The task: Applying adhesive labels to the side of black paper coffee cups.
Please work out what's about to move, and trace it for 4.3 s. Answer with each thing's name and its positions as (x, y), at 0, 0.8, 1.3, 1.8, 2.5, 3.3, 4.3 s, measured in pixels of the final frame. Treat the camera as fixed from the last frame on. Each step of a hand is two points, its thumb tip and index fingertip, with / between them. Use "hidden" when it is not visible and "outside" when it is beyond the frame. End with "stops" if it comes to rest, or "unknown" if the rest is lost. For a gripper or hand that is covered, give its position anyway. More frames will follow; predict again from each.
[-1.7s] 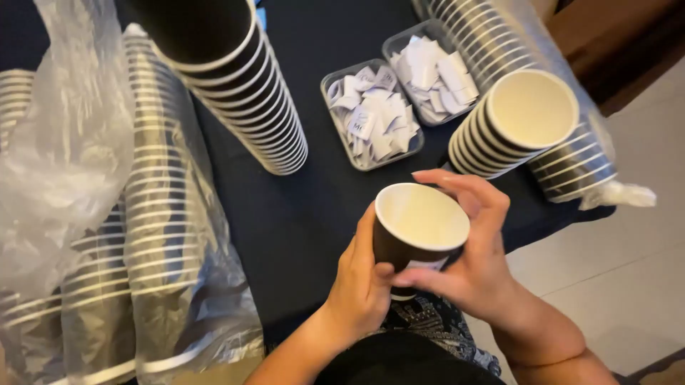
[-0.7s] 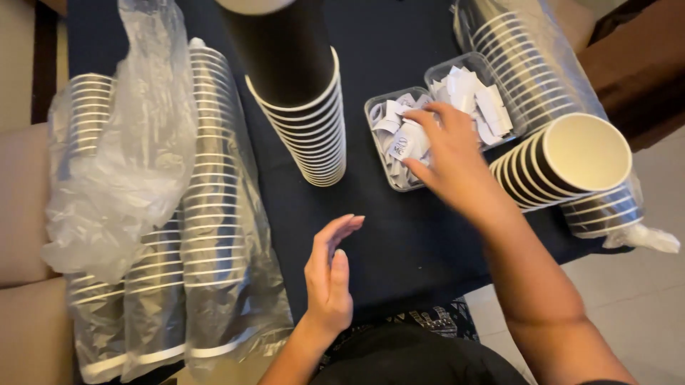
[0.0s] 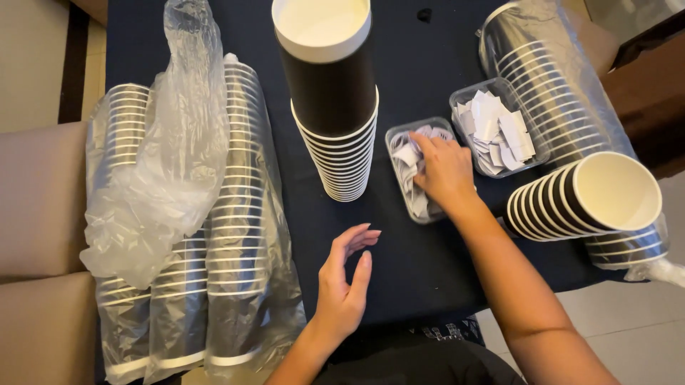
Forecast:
clear plastic tub of printed labels: (424, 171) (430, 191) (426, 195) stops
black paper cup: (327, 62) (327, 62) (327, 62) (327, 62) (327, 62) (327, 62) (383, 62)
left hand: (366, 255)/(366, 228) (425, 233)/(418, 207) (425, 228)/(408, 204) (419, 225)/(410, 207) (429, 225)/(401, 187) (407, 191)/(405, 177) (374, 235)/(379, 218)
right hand: (420, 175)/(412, 135) (446, 214)/(425, 177) (431, 217)/(422, 190) (411, 209)/(415, 178) (434, 188)/(443, 157) (417, 200)/(419, 179) (401, 69)/(410, 55)

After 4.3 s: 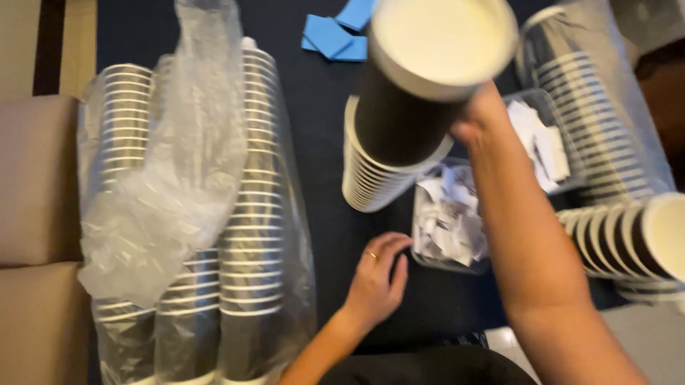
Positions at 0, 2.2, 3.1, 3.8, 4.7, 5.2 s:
black paper cup: (428, 70) (604, 141) (358, 273) stops
white MC Coffee label: hidden hidden (472, 242) (472, 247) (429, 345) (426, 354)
left hand: (403, 258)/(410, 240) (438, 175)/(355, 91) (389, 288)/(329, 256) (417, 381)/(420, 370) (440, 371)/(423, 337) (442, 380)/(428, 358)
right hand: (439, 74)/(449, 58) (672, 84)/outside (470, 252)/(477, 237) (481, 251)/(485, 253) (444, 360)/(448, 355) (448, 371)/(448, 368)

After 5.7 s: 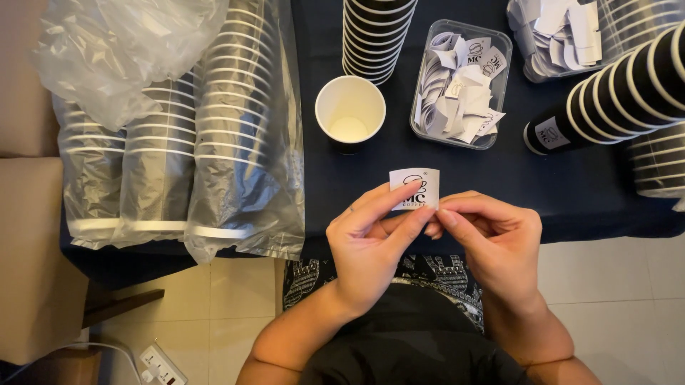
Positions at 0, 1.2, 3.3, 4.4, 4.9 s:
black paper cup: (350, 113) (350, 113) (350, 113) (330, 148) (265, 189)
white MC Coffee label: (414, 189) (338, 204) (299, 203) (305, 70) (282, 154)
left hand: (426, 215)/(410, 187) (349, 229)/(333, 204) (273, 223)/(277, 222) (328, 212)/(255, 151) (218, 218)/(229, 170)
right hand: (437, 213)/(435, 213) (366, 224)/(365, 226) unknown

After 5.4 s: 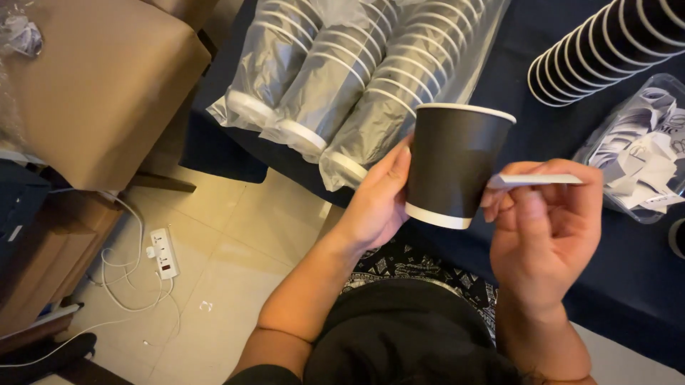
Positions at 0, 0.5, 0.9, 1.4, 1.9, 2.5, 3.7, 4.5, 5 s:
black paper cup: (455, 166) (462, 172) (461, 179) (453, 178) (462, 185) (481, 192) outside outside hidden
white MC Coffee label: (533, 180) (527, 187) (478, 200) (470, 195) (469, 193) (489, 204) hidden hidden hidden
white MC Coffee label: hidden hidden hidden hidden hidden hidden hidden outside (648, 105)
left hand: (406, 153)/(429, 128) (448, 185)/(455, 153) (440, 191)/(456, 151) (457, 199)/(440, 155) (448, 181)/(452, 158) (469, 192)/(466, 168) outside outside (643, 108)/(651, 75)
right hand: (525, 191)/(543, 182) (546, 178)/(543, 179) (487, 193)/(501, 200) (473, 193)/(493, 200) (466, 186)/(508, 190) (474, 202)/(519, 228) outside unknown

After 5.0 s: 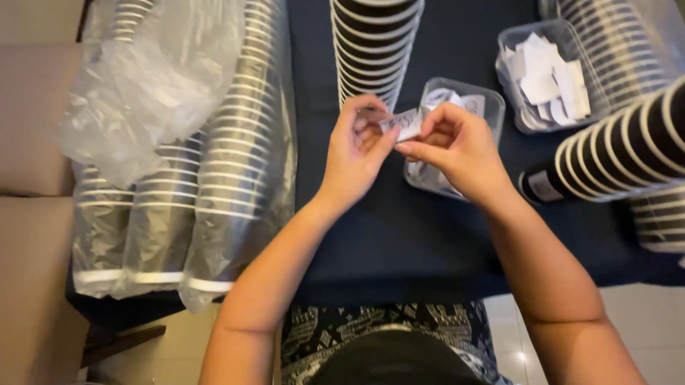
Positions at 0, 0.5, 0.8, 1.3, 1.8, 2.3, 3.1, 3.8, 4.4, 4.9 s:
white MC Coffee label: (401, 125) (399, 140) (385, 137) (384, 142) (385, 144) (385, 144) (388, 142) (280, 188) (255, 186) (360, 175)
left hand: (397, 130)/(384, 107) (391, 145)/(397, 126) (394, 148)/(387, 128) (396, 155)/(385, 138) (398, 156)/(386, 140) (397, 157)/(386, 140) (386, 162)/(381, 145) (280, 200)/(274, 193) (235, 205)/(239, 207) (348, 200)/(350, 198)
right hand: (404, 149)/(423, 136) (415, 150)/(419, 136) (408, 159)/(404, 153) (408, 160)/(406, 157) (411, 164)/(410, 160) (410, 163)/(409, 161) (414, 163)/(415, 161) (310, 200)/(306, 198) (500, 69)/(497, 73) (567, 68)/(588, 83)

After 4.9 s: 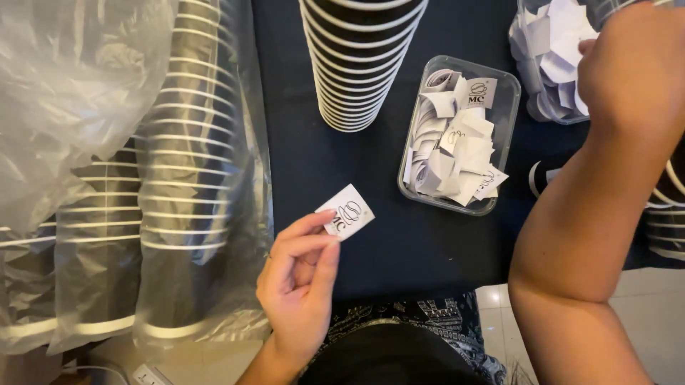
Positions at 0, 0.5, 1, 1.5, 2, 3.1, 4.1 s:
white MC Coffee label: (346, 212) (372, 209) (383, 234) (391, 256) (399, 274) (391, 205) (390, 201)
black paper cup: hidden hidden outside (388, 73) (400, 153) (378, 181) (383, 183)
left hand: (331, 247)/(333, 244) (382, 245)/(372, 241) (454, 4)/outside unknown
right hand: (598, 38)/(621, 60) (394, 198)/(404, 193) (615, 51)/outside (522, 86)/outside (422, 255)/(410, 218) (398, 185)/(405, 188) (390, 191)/(413, 175)

